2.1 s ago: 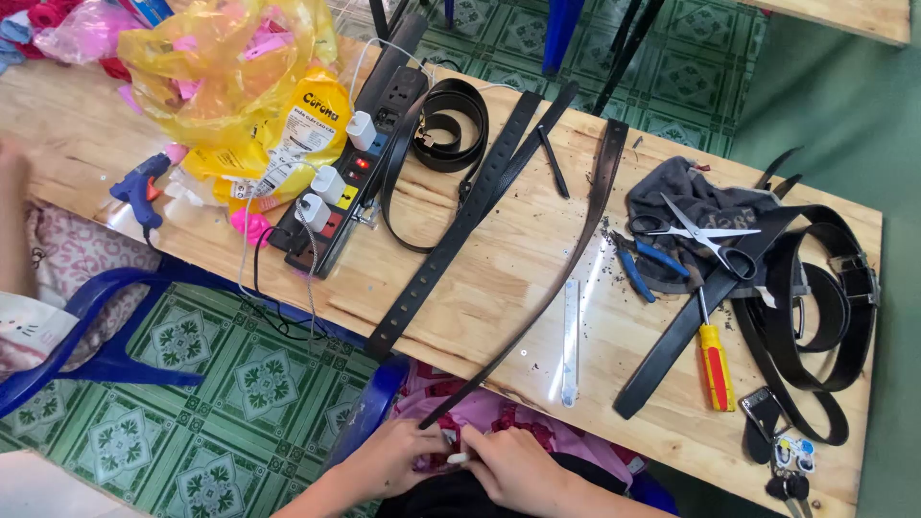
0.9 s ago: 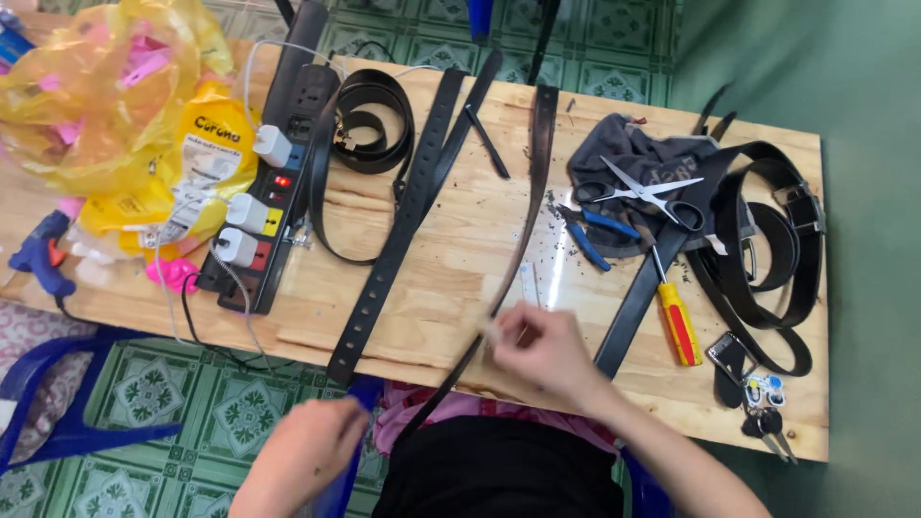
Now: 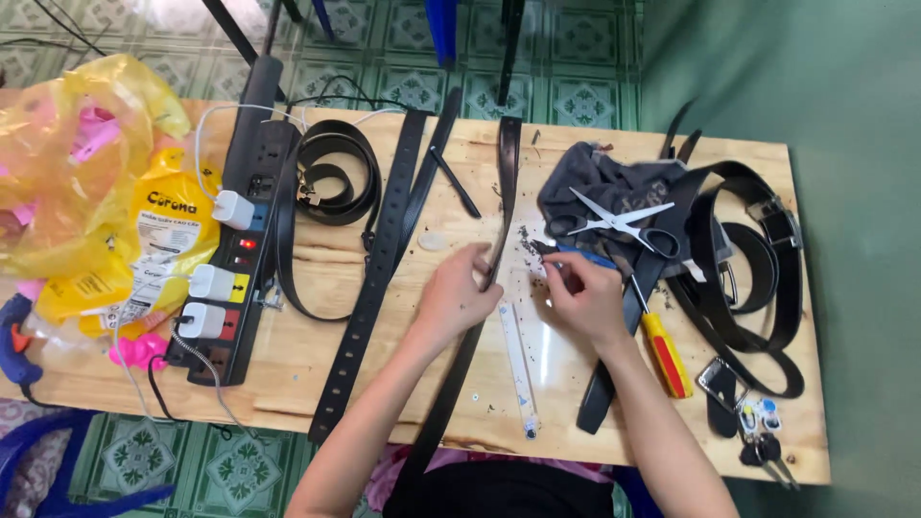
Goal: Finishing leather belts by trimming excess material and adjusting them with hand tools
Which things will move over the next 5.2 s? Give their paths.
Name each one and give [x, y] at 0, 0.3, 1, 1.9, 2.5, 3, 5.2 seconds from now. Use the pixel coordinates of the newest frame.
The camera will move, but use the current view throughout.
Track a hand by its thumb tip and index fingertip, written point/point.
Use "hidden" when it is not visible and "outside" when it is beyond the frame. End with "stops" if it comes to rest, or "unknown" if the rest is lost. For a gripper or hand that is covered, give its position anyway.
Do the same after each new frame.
left hand: [499, 288]/[490, 247] [504, 243]/[498, 216] [467, 252]/[488, 209] [485, 257]/[498, 209] [492, 256]/[507, 215] [488, 261]/[505, 215] [484, 250]/[500, 210]
right hand: [549, 267]/[544, 263] [545, 271]/[539, 270] [577, 272]/[561, 236] [564, 284]/[539, 262] outside/[396, 512] [386, 494]/[368, 470] unknown

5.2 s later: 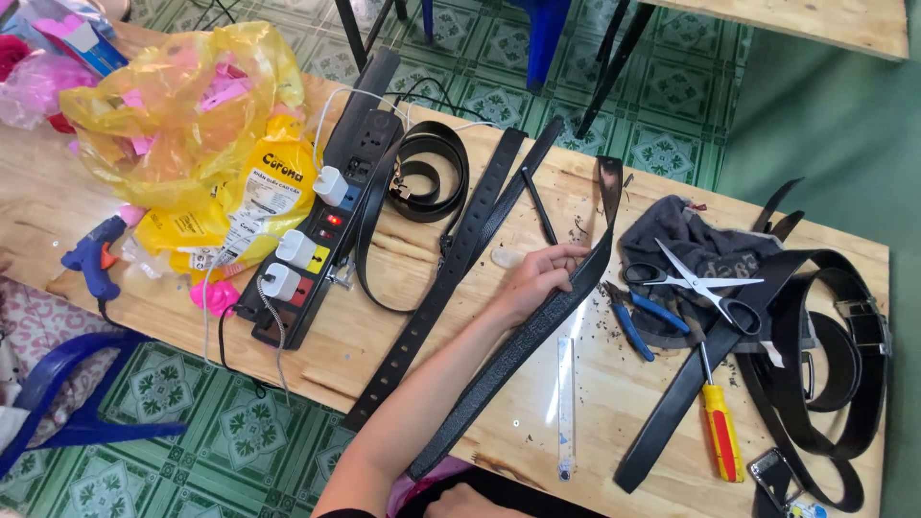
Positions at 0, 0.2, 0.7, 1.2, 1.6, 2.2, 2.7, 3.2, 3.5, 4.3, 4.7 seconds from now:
blue-handled cutting pliers: [636, 314] [636, 314] [636, 314] [635, 320] [652, 309] [657, 316] [645, 311] [635, 312] stops
left hand: [567, 284]/[591, 249] [566, 285]/[592, 250] [569, 285]/[593, 260] [580, 280]/[591, 247] [582, 275]/[593, 251] [584, 295]/[599, 272] [593, 289]/[602, 274] stops

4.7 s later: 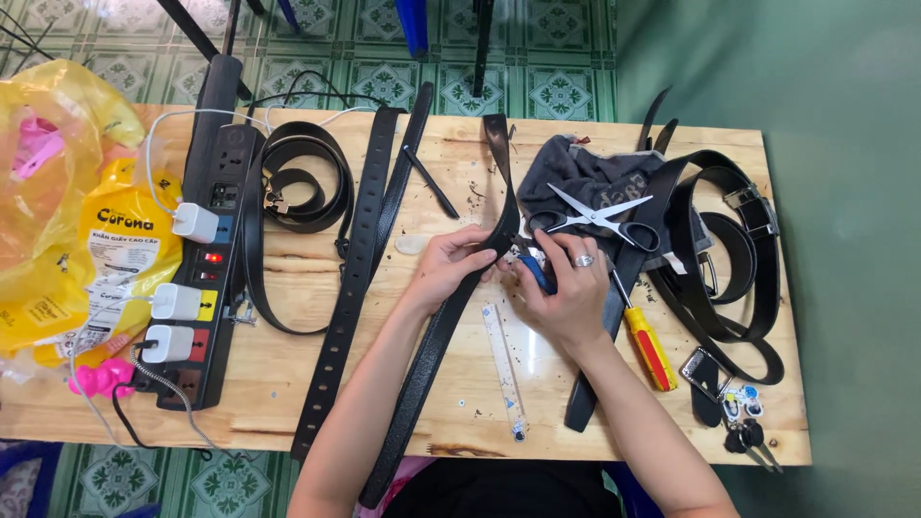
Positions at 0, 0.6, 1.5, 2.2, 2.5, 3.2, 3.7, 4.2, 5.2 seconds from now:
long black leather belt strap: [450, 309] [451, 308] [451, 303] [451, 303] [448, 298] [469, 318] [464, 304] [457, 300] [458, 297]
blue-handled cutting pliers: [534, 265] [533, 265] [540, 260] [551, 252] [537, 261] [529, 268] stops
left hand: [498, 255]/[504, 234] [499, 256]/[505, 232] [497, 257]/[502, 239] [489, 249]/[494, 236] [475, 228]/[480, 232] [500, 259]/[489, 223] [495, 261]/[489, 211] [479, 245]/[466, 186] [472, 247]/[482, 206]
right hand: [516, 261]/[537, 232] [515, 261]/[534, 234] [522, 258]/[540, 230] [536, 244]/[559, 217] [522, 257]/[535, 231] [557, 271]/[533, 258] [557, 249]/[556, 248] [558, 245]/[561, 242] [596, 240]/[588, 226]

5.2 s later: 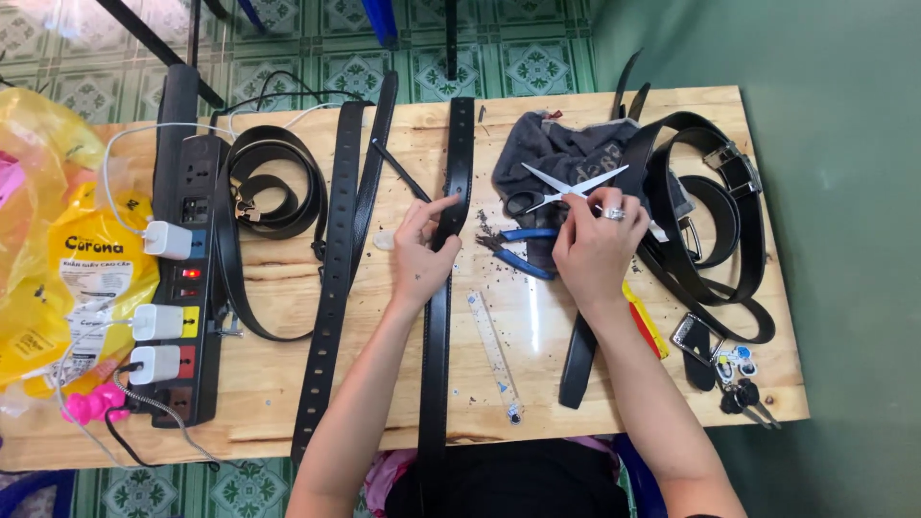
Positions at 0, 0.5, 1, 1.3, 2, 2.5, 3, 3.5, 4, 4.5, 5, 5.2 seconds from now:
long black leather belt strap: [439, 291] [437, 293] [437, 297] [437, 299] [438, 295] [431, 314] [424, 317] [426, 310] [431, 305] [433, 301] [429, 298] [425, 299]
black-handled scissors: [573, 191] [569, 197] [551, 203] [545, 199] [554, 196] [551, 202] [553, 200] [595, 235] [596, 197] [574, 201] [582, 208] [561, 211]
left hand: [449, 239]/[454, 196] [450, 239]/[458, 201] [450, 240]/[459, 203] [450, 241]/[458, 201] [451, 240]/[459, 200] [449, 241]/[454, 204] [436, 239]/[415, 193] [449, 235]/[433, 190] [449, 239]/[438, 195] [451, 239]/[438, 194] [452, 238]/[447, 207] [449, 236]/[446, 220]
right hand: [572, 221]/[563, 207] [554, 216]/[552, 204] [512, 234]/[510, 213] [510, 233]/[502, 210] [535, 219]/[559, 221] [520, 232]/[575, 213] [512, 221]/[586, 195] [568, 216]/[603, 199] [554, 240]/[562, 196] [544, 244]/[558, 218] [544, 242]/[547, 248] [536, 242]/[542, 256]

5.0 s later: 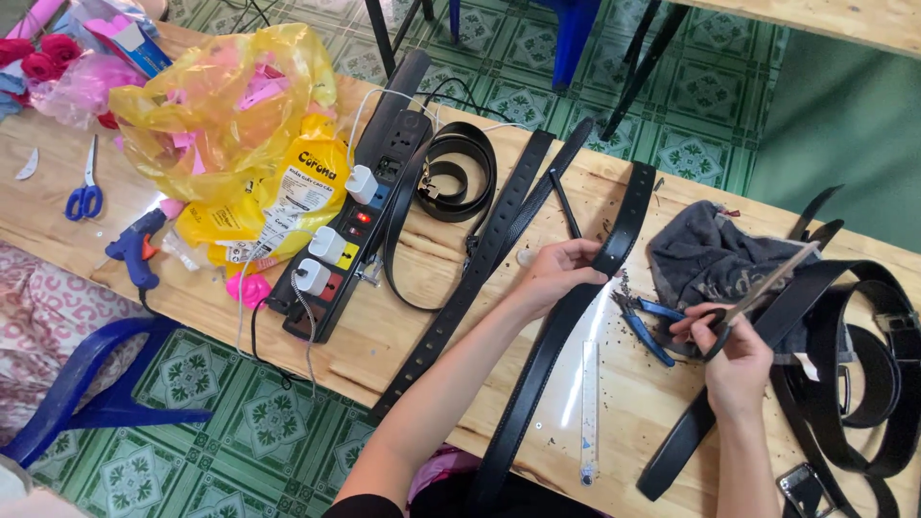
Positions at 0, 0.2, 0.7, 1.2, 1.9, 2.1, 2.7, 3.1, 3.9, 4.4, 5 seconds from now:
long black leather belt strap: [558, 325] [557, 325] [554, 325] [552, 322] [553, 323] [554, 322] [561, 320] [560, 321] [559, 320] [585, 320] [575, 313]
black-handled scissors: [740, 307] [716, 300] [686, 324] [645, 308] [641, 308] [639, 307] [654, 311] [644, 311] [642, 311] [685, 304] [721, 295]
left hand: [606, 281]/[610, 252] [607, 278]/[609, 263] [605, 265]/[608, 256] [594, 251]/[605, 247] [595, 253]/[606, 253] [596, 252]/[609, 253] [596, 255]/[610, 252] [597, 255]/[612, 252] [595, 253]/[611, 247] [604, 254]/[616, 251] [605, 259]/[608, 263]
right hand: [695, 322]/[695, 329] [687, 319]/[688, 334] [671, 333]/[694, 330] [657, 339]/[685, 335] [652, 346]/[678, 342] [649, 349]/[674, 348] [661, 344]/[686, 346] [651, 344]/[684, 349] [652, 343]/[679, 345] [683, 328]/[705, 333] [724, 310]/[751, 309]

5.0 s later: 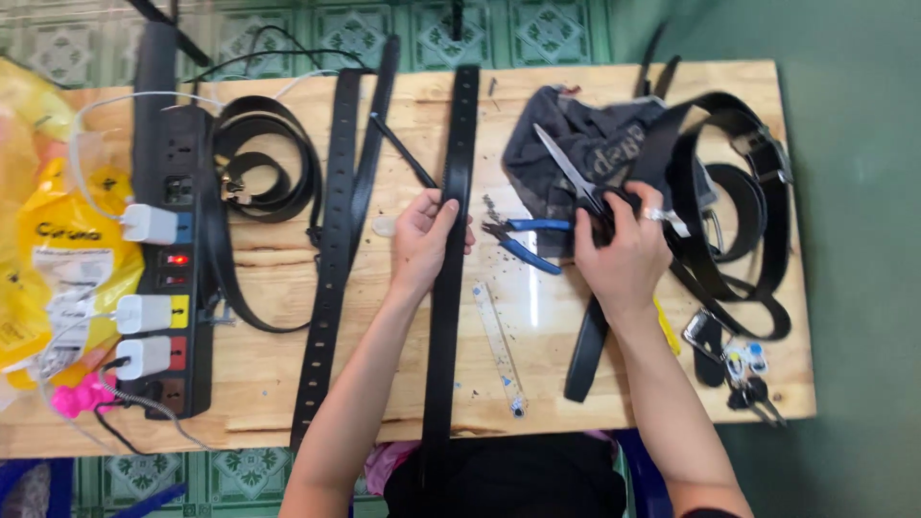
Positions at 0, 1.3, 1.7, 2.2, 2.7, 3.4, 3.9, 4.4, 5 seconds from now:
long black leather belt strap: [448, 270] [439, 291] [424, 284] [425, 275] [425, 273] [426, 286] [428, 294] [428, 289] [424, 287]
yellow and red screwdriver: [666, 325] [551, 245] [534, 234] [540, 233] [535, 228] [528, 230] [529, 247] [519, 247] [530, 230]
left hand: [455, 202]/[460, 204] [433, 199]/[454, 189] [431, 191]/[443, 171] [451, 202]/[446, 176] [455, 201]/[440, 167] [441, 196]/[442, 163] stops
right hand: [583, 211]/[606, 199] [547, 265]/[550, 229] [534, 250]/[531, 219] [542, 243]/[535, 225] [541, 241]/[534, 225] [534, 243]/[524, 228] [524, 251]/[521, 224] [527, 256]/[518, 236] [549, 228]/[545, 221]

